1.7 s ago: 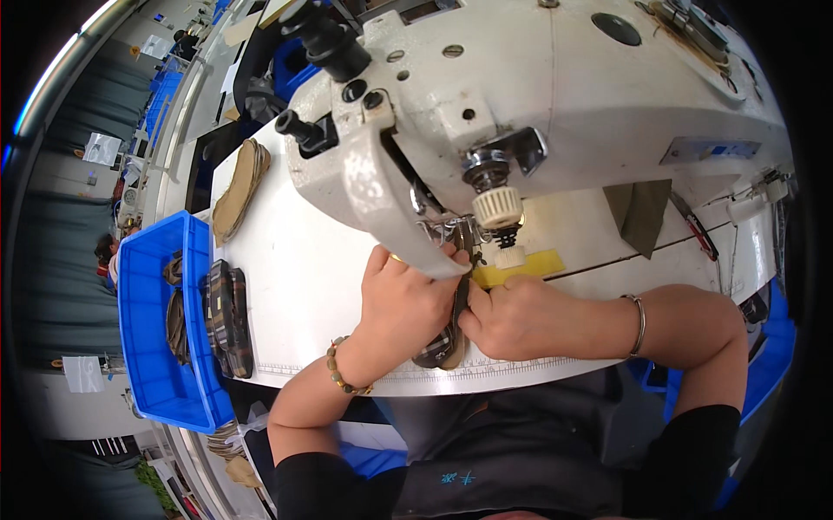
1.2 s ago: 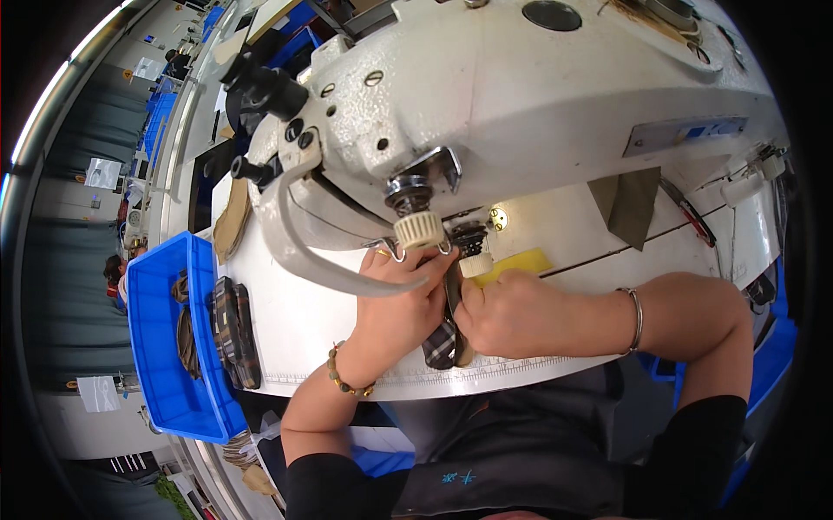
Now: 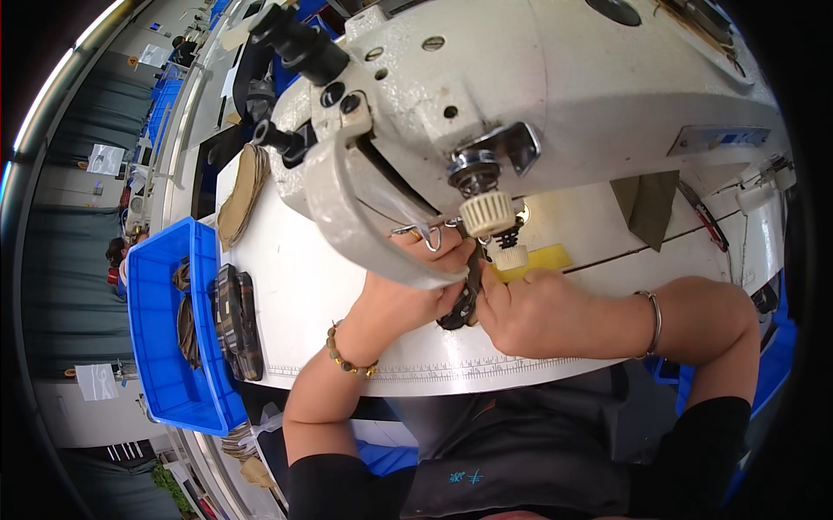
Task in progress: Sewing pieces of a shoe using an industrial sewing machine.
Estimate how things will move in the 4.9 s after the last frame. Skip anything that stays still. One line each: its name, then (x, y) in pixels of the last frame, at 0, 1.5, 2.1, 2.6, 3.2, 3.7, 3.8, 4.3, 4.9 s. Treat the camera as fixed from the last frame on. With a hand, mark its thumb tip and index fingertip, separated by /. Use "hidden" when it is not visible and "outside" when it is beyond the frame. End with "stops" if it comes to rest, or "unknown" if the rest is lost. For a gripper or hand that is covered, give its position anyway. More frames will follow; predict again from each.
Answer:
plaid shoe with tan sole: (458, 292) (430, 262) (452, 270) (418, 252) (432, 260) (406, 239) (400, 234) (437, 247) (396, 229)
left hand: (459, 271)/(470, 248) (452, 324)/(444, 321) (453, 297)/(441, 304) (444, 296)/(447, 280) (473, 303)/(486, 288) (466, 268)/(476, 256) (464, 259)/(473, 248) (442, 271)/(454, 246) (454, 270)/(473, 250)
right hand: (504, 308)/(502, 288) (498, 307)/(491, 278) (492, 270)/(496, 262) (506, 280)/(511, 275) (521, 327)/(522, 316) (510, 295)/(510, 284) (510, 290)/(513, 284) stops

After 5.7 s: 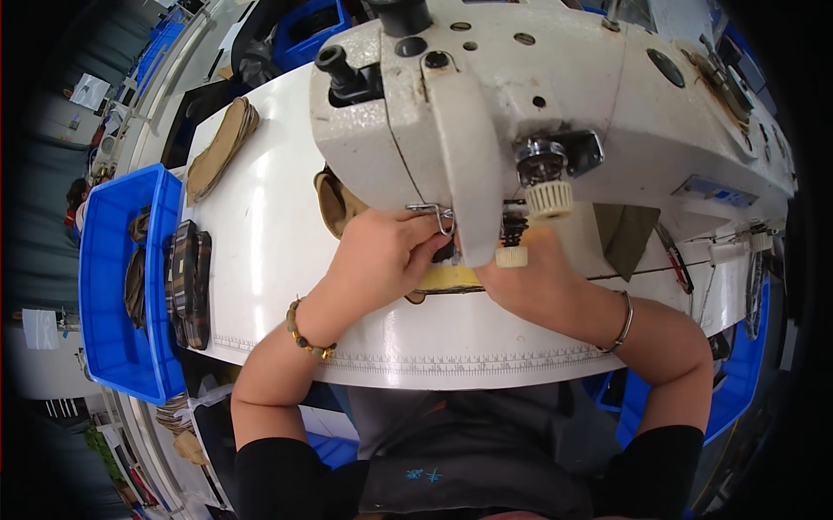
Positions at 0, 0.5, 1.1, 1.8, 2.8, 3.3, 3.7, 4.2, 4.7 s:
plaid shoe with tan sole: (349, 208) (342, 214) (417, 229) (415, 229) (347, 211) (324, 221) (321, 220) (344, 205) (406, 293)
left hand: (430, 241)/(442, 230) (439, 243)/(439, 238) (415, 252)/(429, 234) (414, 251)/(433, 236) (426, 255)/(440, 235) (416, 247)/(427, 232) (419, 241)/(430, 228) (427, 237)/(437, 222) (454, 383)/(468, 381)
right hand: (484, 273)/(488, 270) (490, 268)/(500, 265) (484, 256)/(485, 254) (486, 248)/(493, 250) (486, 272)/(493, 271) (486, 278)/(495, 273) (486, 274)/(495, 270) (481, 263)/(485, 265) (479, 357)/(480, 361)

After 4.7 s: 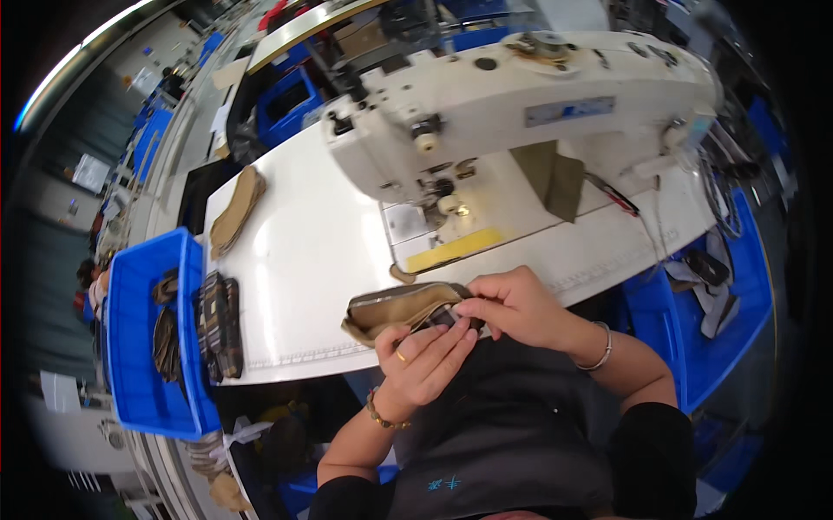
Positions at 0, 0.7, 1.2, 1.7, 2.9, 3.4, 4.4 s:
plaid shoe with tan sole: (410, 312) (708, 267) stops
tan fabric sole piece: (234, 211) (234, 211) (234, 211) (245, 205) (381, 273) (383, 262) (375, 275)
plaid shoe upper: (213, 318) (213, 318) (213, 318) (213, 318) (213, 318) (209, 299) (428, 396)
left hand: (455, 344)/(464, 333) (338, 311)/(336, 313) (225, 222)/(222, 218) (238, 217)/(235, 216) (278, 273)/(265, 270) (200, 298)/(199, 304) (369, 380)/(379, 401)
right hand: (463, 306)/(470, 317) (679, 301)/(690, 286) (464, 302)/(482, 302) (477, 293)/(493, 300) (438, 330)/(426, 280) (437, 321)/(429, 269) (454, 411)/(449, 389)

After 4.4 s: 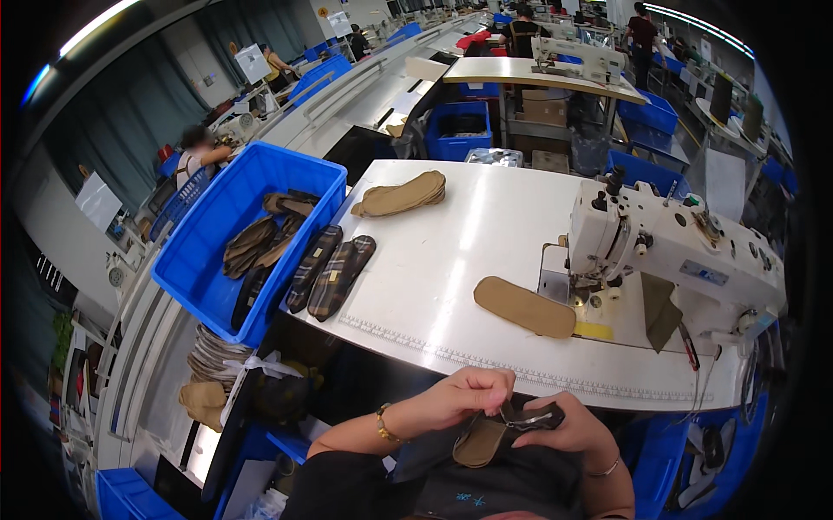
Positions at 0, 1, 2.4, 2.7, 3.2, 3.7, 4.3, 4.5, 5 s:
tan fabric sole piece: (525, 308) (525, 308) (535, 306) (497, 267) (526, 289) (507, 280) (503, 282) stops
plaid shoe upper: (508, 425) (505, 437) (491, 381) (512, 303) (478, 302) (509, 317) stops
left hand: (496, 384)/(480, 407) (518, 439)/(515, 437) (506, 366)/(508, 359) (552, 313)/(554, 308) (524, 313)/(524, 309) (559, 312)/(550, 309) (555, 311)/(556, 306) (554, 306)/(557, 301) (554, 303)/(553, 297)
right hand: (514, 448)/(518, 429) (525, 418)/(525, 424) (546, 373)/(557, 337) (539, 366)/(543, 327) (542, 367)/(546, 324) (559, 350)/(563, 345) (563, 345)/(560, 330) (564, 344)/(561, 328) (568, 343)/(564, 323)

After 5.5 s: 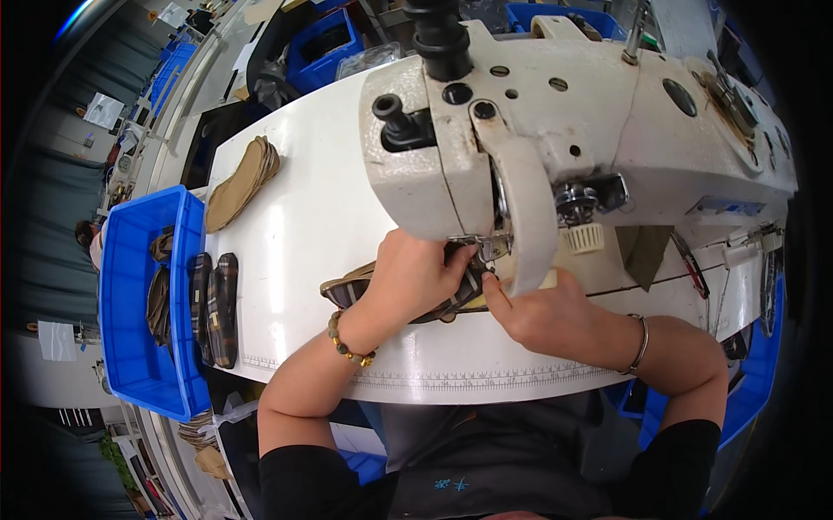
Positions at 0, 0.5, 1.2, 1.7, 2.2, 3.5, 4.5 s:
tan fabric sole piece: (364, 272) (362, 262) (370, 230) (366, 233) (365, 226) (374, 226) hidden
plaid shoe upper: (410, 289) (406, 283) (408, 258) (400, 255) (399, 250) (404, 250) (399, 267)
left hand: (466, 252)/(462, 236) (461, 239)/(459, 219) (458, 214)/(467, 189) (463, 266)/(476, 241) (469, 256)/(472, 239) (462, 251)/(471, 235) (461, 234)/(460, 213)
right hand: (510, 306)/(490, 278) (513, 297)/(491, 267) (507, 274)/(486, 251) (497, 256)/(490, 249) (508, 255)/(489, 241) (515, 275)/(494, 257) (506, 274)/(489, 255)

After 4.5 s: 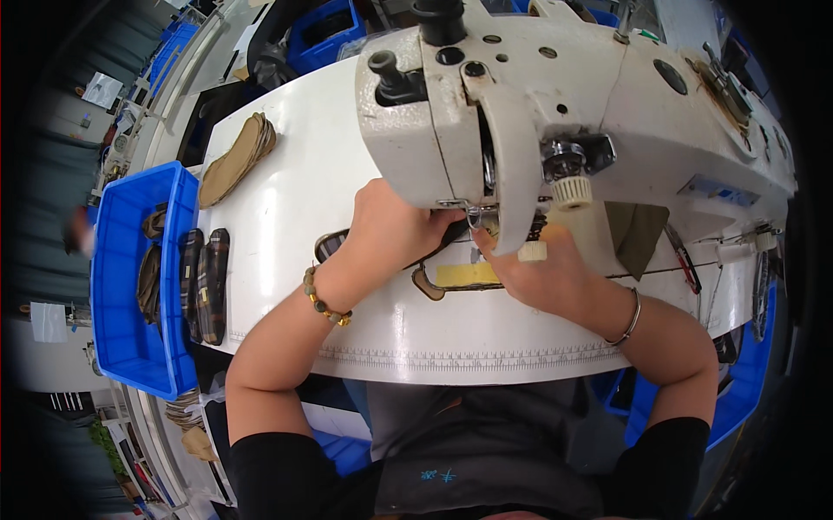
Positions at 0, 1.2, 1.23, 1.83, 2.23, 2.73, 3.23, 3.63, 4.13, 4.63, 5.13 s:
tan fabric sole piece: hidden (413, 283) (413, 283) (415, 282) (449, 327) (458, 314) hidden hidden hidden hidden hidden
plaid shoe upper: (391, 244) (433, 297) (432, 297) (437, 302) (424, 300) (432, 302) (448, 307) (450, 288) (449, 259) stops
left hand: (454, 214)/(454, 194) (446, 220)/(441, 192) (446, 224)/(439, 193) (442, 224)/(430, 206) (430, 212)/(428, 199) (436, 238)/(441, 224) (450, 267)/(469, 239) (441, 351)/(464, 269) (437, 325)/(466, 285) (444, 321)/(467, 289) (448, 322)/(470, 288)
right hand: (498, 257)/(481, 237) (489, 269)/(493, 261) (489, 271)/(494, 263) (486, 278)/(497, 277) (468, 330)/(472, 299) (474, 318)/(479, 297) (480, 311)/(484, 295) (482, 297)/(489, 289) (478, 334)/(488, 324) (478, 344)/(483, 329) (482, 345)/(487, 333)

